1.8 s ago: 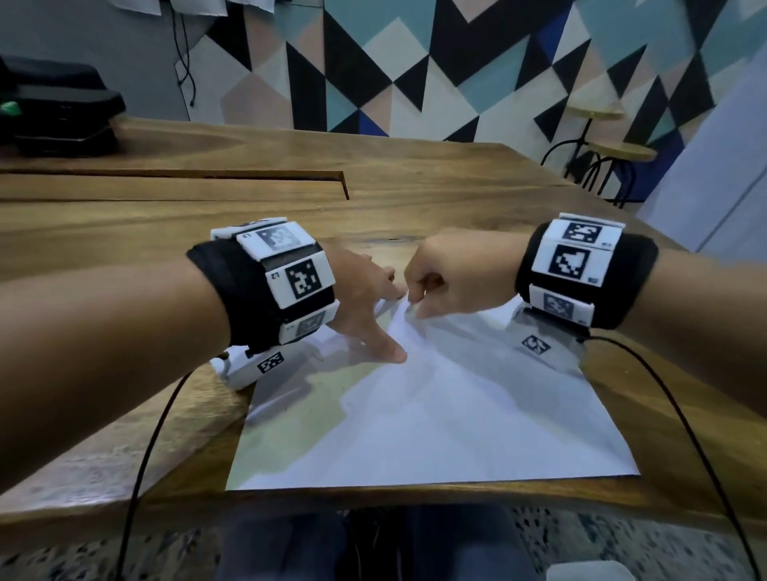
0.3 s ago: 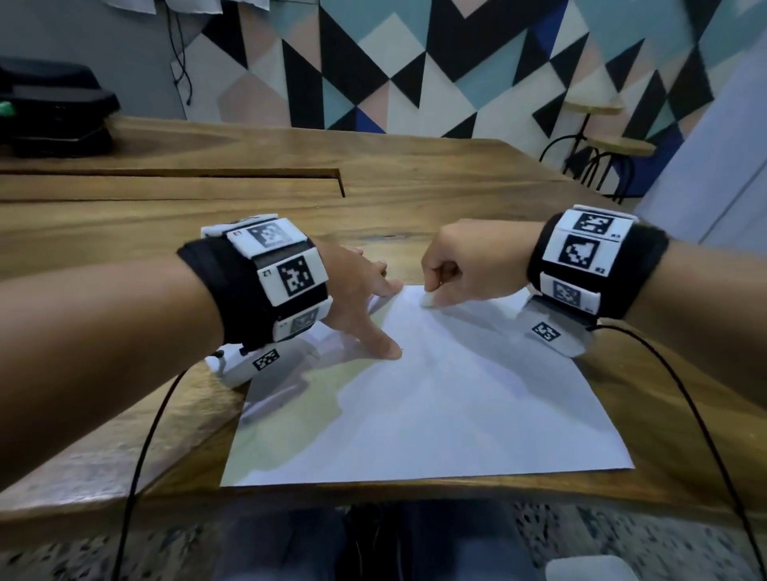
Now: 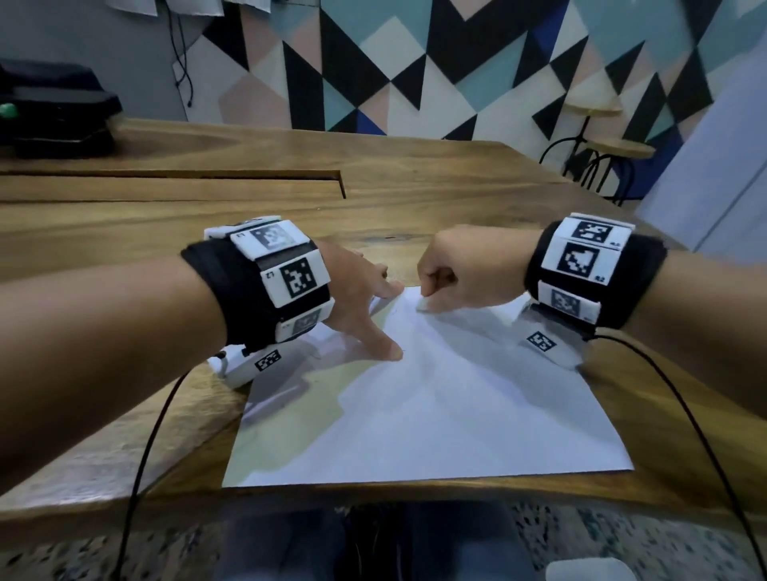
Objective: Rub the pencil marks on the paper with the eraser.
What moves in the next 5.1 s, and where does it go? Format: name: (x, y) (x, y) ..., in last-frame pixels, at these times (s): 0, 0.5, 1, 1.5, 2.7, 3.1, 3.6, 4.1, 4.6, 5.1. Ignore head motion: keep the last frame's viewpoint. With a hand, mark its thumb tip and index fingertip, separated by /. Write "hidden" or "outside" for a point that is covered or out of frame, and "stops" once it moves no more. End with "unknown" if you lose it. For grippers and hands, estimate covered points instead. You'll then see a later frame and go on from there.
small white eraser: (422, 305) (415, 302) (400, 327) (404, 336) (409, 363) (429, 315) (410, 379) (436, 321) (432, 330) (425, 356)
left hand: (401, 357)/(398, 283) (402, 355)/(398, 284) (376, 396)/(382, 312) (375, 396)/(386, 306) (377, 396)/(388, 307) (379, 394)/(385, 300) (375, 396)/(384, 303) (379, 395)/(385, 300) (414, 394)/(418, 309) (412, 393)/(415, 324)
right hand: (420, 305)/(434, 301) (409, 304)/(421, 299) (397, 326)/(406, 318) (399, 336)/(411, 328) (406, 363)/(410, 351) (420, 323)/(436, 316) (414, 370)/(421, 361) (427, 327)/(438, 319) (426, 333)/(434, 323) (424, 352)/(434, 345)

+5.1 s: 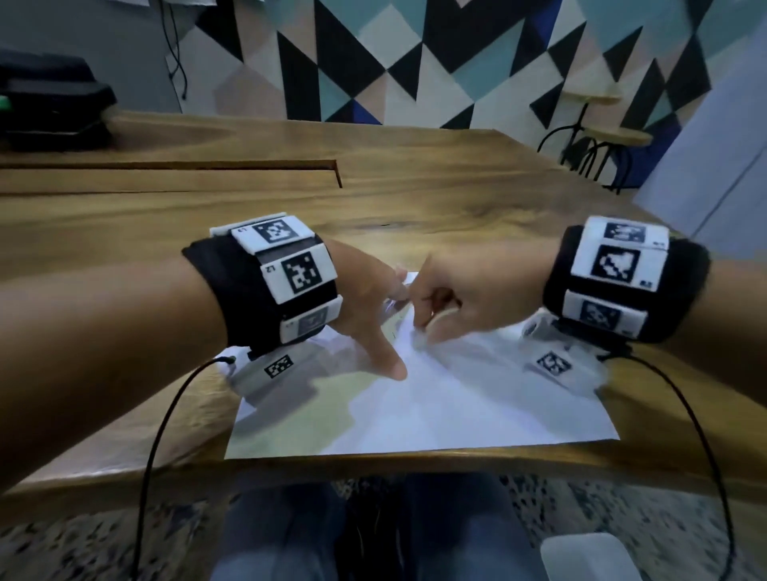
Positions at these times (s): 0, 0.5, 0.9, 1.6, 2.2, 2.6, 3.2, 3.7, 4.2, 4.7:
small white eraser: (419, 337) (424, 315) (416, 347) (437, 327) (449, 325) (434, 337) (435, 316) (399, 371) (412, 328) (421, 357)
white sheet of paper: (413, 351) (413, 351) (413, 351) (413, 351) (413, 351) (413, 351) (418, 333) stops
left hand: (407, 372)/(410, 308) (406, 372)/(412, 298) (405, 368)/(408, 313) (405, 371)/(415, 287) (405, 371)/(414, 279) (401, 371)/(409, 287) (386, 388)/(394, 291) (405, 409)/(407, 334) (406, 409)/(411, 312) (404, 406)/(410, 312)
right hand: (418, 333)/(428, 326) (420, 317)/(431, 309) (417, 342)/(429, 335) (429, 328)/(438, 319) (439, 328)/(447, 321) (431, 332)/(436, 324) (430, 316)/(433, 306) (399, 364)/(396, 356) (408, 329)/(414, 321) (414, 359)/(418, 349)

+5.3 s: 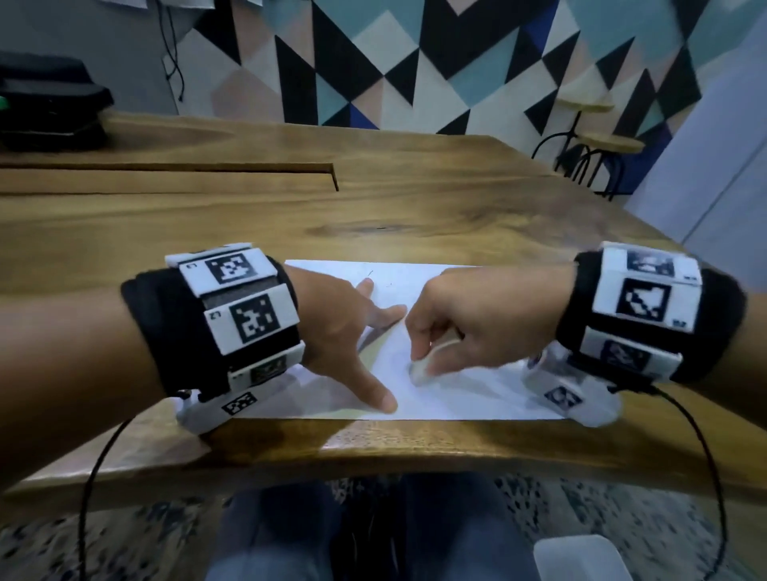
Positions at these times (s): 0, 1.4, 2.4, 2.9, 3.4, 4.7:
small white eraser: (418, 370) (441, 338) (449, 334) (455, 347) (456, 371) (475, 296)
white sheet of paper: (404, 334) (404, 334) (404, 334) (404, 334) (404, 334) (382, 347)
left hand: (398, 407)/(406, 307) (423, 405)/(444, 321) (422, 407)/(442, 306) (422, 405)/(444, 303) (419, 405)/(443, 302) (415, 361)/(419, 275)
right hand: (416, 365)/(417, 356) (437, 339)/(438, 334) (442, 338)/(447, 332) (450, 351)/(449, 343) (455, 362)/(454, 355) (467, 299)/(477, 298)

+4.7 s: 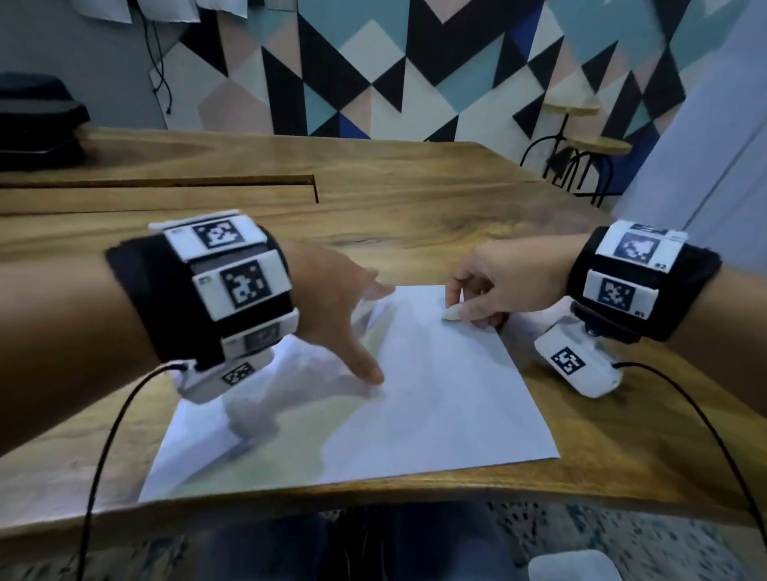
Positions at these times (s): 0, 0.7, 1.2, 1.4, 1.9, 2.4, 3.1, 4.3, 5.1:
small white eraser: (452, 313) (443, 317) (401, 309) (382, 331) (391, 301) (405, 305) (412, 300) (422, 300) (420, 332)
white sheet of paper: (355, 369) (339, 382) stops
left hand: (387, 385)/(395, 291) (381, 358)/(367, 302) (383, 358)/(382, 291) (381, 356)/(377, 302) (378, 361)/(383, 289) (379, 363)/(381, 292) (404, 361)/(406, 297) (400, 365)/(408, 288) (401, 365)/(408, 288)
right hand: (444, 315)/(455, 314) (438, 321)/(449, 308) (394, 312)/(405, 306) (384, 326)/(394, 320) (389, 304)/(404, 301) (398, 306)/(412, 301) (408, 301)/(423, 297) (414, 303)/(426, 298) (417, 326)/(428, 322)

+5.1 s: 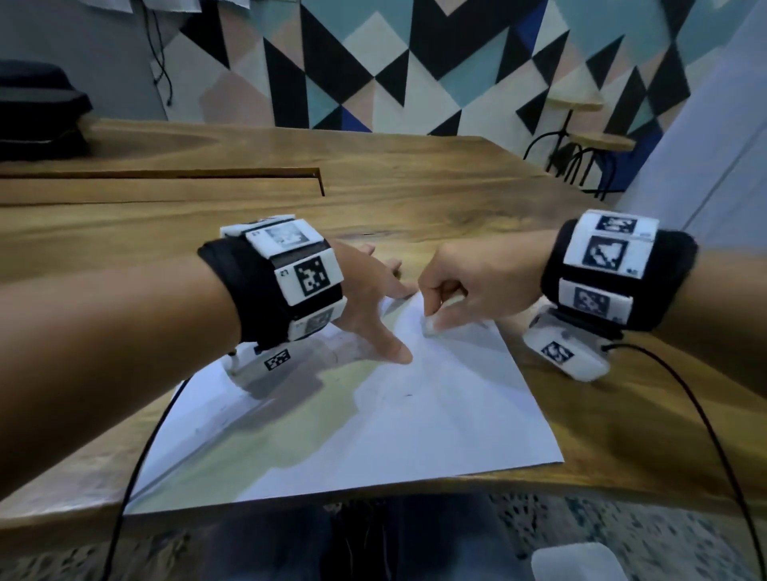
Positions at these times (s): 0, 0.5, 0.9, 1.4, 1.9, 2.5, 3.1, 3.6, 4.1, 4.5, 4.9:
small white eraser: (429, 325) (436, 322) (441, 307) (429, 319) (382, 373) (395, 373) (410, 366) (437, 322) (439, 326) (444, 332) (443, 347)
left hand: (411, 358)/(416, 281) (410, 359)/(413, 281) (411, 360)/(414, 280) (393, 403)/(398, 299) (388, 411)/(390, 333) (389, 416)/(393, 332) (389, 417)/(398, 319) (388, 413)/(401, 303) (403, 405)/(417, 300) (416, 410)/(430, 313) (413, 405)/(424, 307)
right hand: (426, 318)/(438, 314) (431, 321)/(443, 317) (434, 312)/(444, 308) (424, 316)/(435, 311) (390, 371)/(400, 364) (399, 364)/(410, 360) (414, 357)/(427, 351) (428, 333)/(441, 323) (434, 327)/(448, 320) (434, 341)/(448, 334) (440, 350)/(452, 344)

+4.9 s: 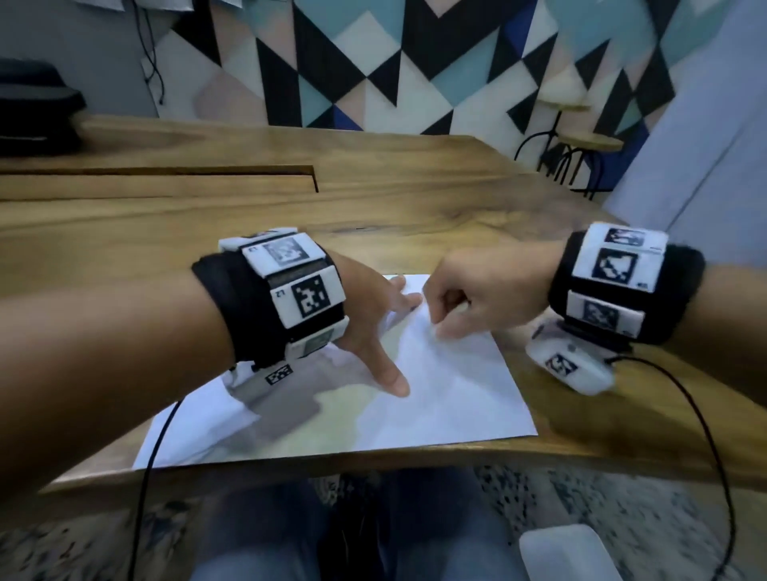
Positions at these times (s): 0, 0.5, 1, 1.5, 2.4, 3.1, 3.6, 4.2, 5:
small white eraser: (433, 332) (440, 316) (436, 334) (435, 349) (458, 322) (445, 345) (437, 341) (413, 359) (429, 360)
left hand: (405, 385)/(415, 297) (407, 383)/(421, 290) (411, 386)/(428, 290) (427, 387)/(431, 317) (428, 380)/(436, 289) (429, 383)/(432, 295) (357, 424)/(377, 310) (361, 417)/(380, 304) (368, 412)/(381, 307)
right hand: (430, 334)/(441, 329) (432, 325)/(441, 319) (431, 336)/(441, 331) (433, 344)/(441, 338) (452, 327)/(458, 324) (440, 338)/(457, 333) (430, 341)/(440, 330) (405, 364)/(416, 354) (420, 360)/(445, 354)

